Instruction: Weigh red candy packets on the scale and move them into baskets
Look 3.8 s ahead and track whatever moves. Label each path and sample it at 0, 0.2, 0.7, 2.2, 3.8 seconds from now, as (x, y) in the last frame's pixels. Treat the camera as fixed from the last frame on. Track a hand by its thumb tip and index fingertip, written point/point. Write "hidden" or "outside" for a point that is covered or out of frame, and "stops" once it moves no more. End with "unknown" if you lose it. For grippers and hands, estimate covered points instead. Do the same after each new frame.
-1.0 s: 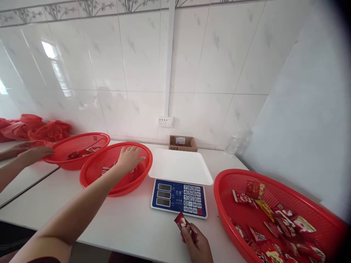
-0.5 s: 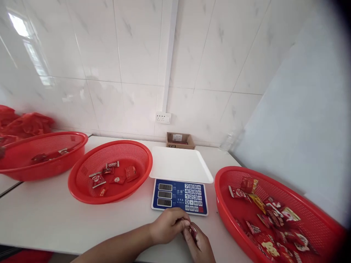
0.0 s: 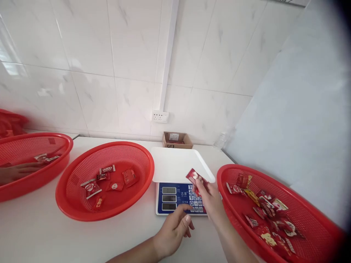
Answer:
dark red candy packet with white picture: (194, 177) (175, 173) (172, 169) stops
left hand: (188, 214)/(192, 210) (171, 196)/(175, 196) (145, 176)/(146, 176) (200, 230)/(199, 226) (203, 246)/(202, 237)
right hand: (196, 180)/(192, 187) (183, 168)/(184, 164) (194, 171)/(190, 156) (248, 188)/(253, 192) (242, 227)/(232, 218)

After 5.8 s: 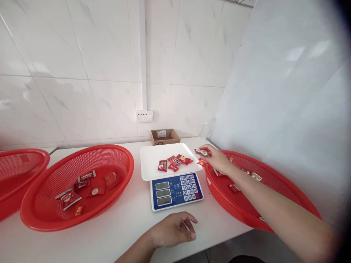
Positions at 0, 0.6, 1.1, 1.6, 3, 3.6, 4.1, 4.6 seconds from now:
orange-red candy packet: (202, 163) (181, 169) stops
bunch of dark red candy packets: (203, 152) (179, 149) (179, 180) (178, 217) (180, 223) (179, 224) (185, 228) (190, 227)
left hand: (199, 241)/(198, 226) (198, 242)/(198, 226) (172, 195)/(187, 197) (185, 212)/(187, 204) (187, 211)/(185, 210) (189, 213)/(186, 211) (187, 227)/(189, 218) (187, 231)/(200, 221)
right hand: (200, 156)/(200, 150) (178, 153)/(177, 147) (178, 182)/(175, 174) (187, 219)/(176, 204) unknown

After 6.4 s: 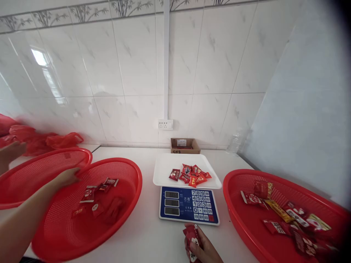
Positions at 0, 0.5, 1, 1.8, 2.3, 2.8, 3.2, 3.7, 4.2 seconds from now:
red plastic basket: (89, 207) (42, 222) (48, 207) stops
red plastic basket: (47, 172) (113, 157) (127, 156) stops
left hand: (78, 178)/(81, 175) (91, 172)/(102, 168) (114, 176)/(116, 167) (175, 178)/(176, 165) (180, 171)/(184, 167) (189, 180)/(190, 175) (187, 176)/(187, 176) (149, 148)/(149, 151) (174, 164)/(175, 158)

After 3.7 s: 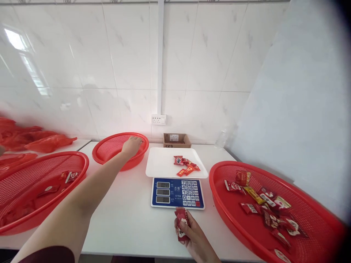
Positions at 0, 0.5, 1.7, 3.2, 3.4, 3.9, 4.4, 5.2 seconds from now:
red candy packet with yellow print: (186, 161) (186, 161) (186, 161) (187, 161) (179, 159) (146, 148) hidden hidden
bunch of dark red candy packets: (182, 224) (182, 224) (182, 224) (199, 184) (199, 171) (192, 164) (189, 158) (191, 165)
left hand: (142, 143)/(142, 145) (166, 157)/(167, 152) (176, 159)/(178, 152) (189, 166)/(190, 162) (180, 163)/(180, 158) (147, 151)/(149, 148) (180, 165)/(181, 158) (149, 154)/(150, 150)
right hand: (181, 220)/(177, 210) (181, 219)/(177, 210) (181, 219)/(177, 210) (191, 189)/(192, 184) (196, 174)/(194, 169) (192, 169)/(190, 165) (185, 162)/(185, 158) (190, 167)/(190, 166)

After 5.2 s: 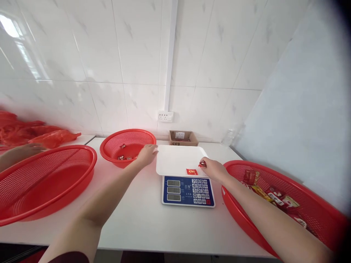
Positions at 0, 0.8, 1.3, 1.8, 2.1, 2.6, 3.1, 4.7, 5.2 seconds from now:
orange-red candy packet: (191, 172) (189, 171) (178, 172) hidden hidden hidden hidden hidden hidden
bunch of dark red candy packets: (203, 164) (193, 167) (188, 163) (198, 167) (198, 162) (186, 163) stops
left hand: (158, 152)/(160, 148) (174, 161)/(176, 163) (178, 161)/(182, 164) unknown
right hand: (201, 166)/(200, 164) (190, 172)/(189, 169) (183, 165)/(183, 163) (191, 168)/(192, 165) (191, 163)/(193, 161) (190, 155)/(192, 151) (234, 166)/(230, 160) (286, 226)/(277, 208) (275, 215)/(266, 204)

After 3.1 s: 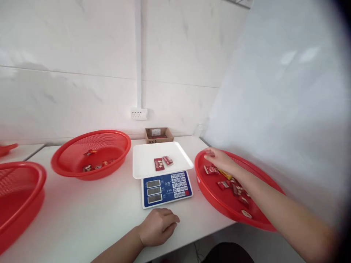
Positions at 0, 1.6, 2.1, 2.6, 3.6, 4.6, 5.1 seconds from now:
handful of red and white candy packets: hidden hidden hidden (219, 189) (202, 149) (166, 146) (169, 144)
left hand: (174, 225)/(181, 225) (179, 231)/(184, 226) (179, 230)/(184, 225) (178, 229)/(184, 225) (178, 231)/(184, 225) (176, 234)/(183, 224) (176, 235)/(183, 225)
right hand: (205, 157)/(202, 152) (245, 198)/(237, 185) (237, 191)/(230, 183) (215, 195)/(213, 176) (198, 153)/(199, 148) (163, 146)/(166, 145) (166, 146)/(167, 140)

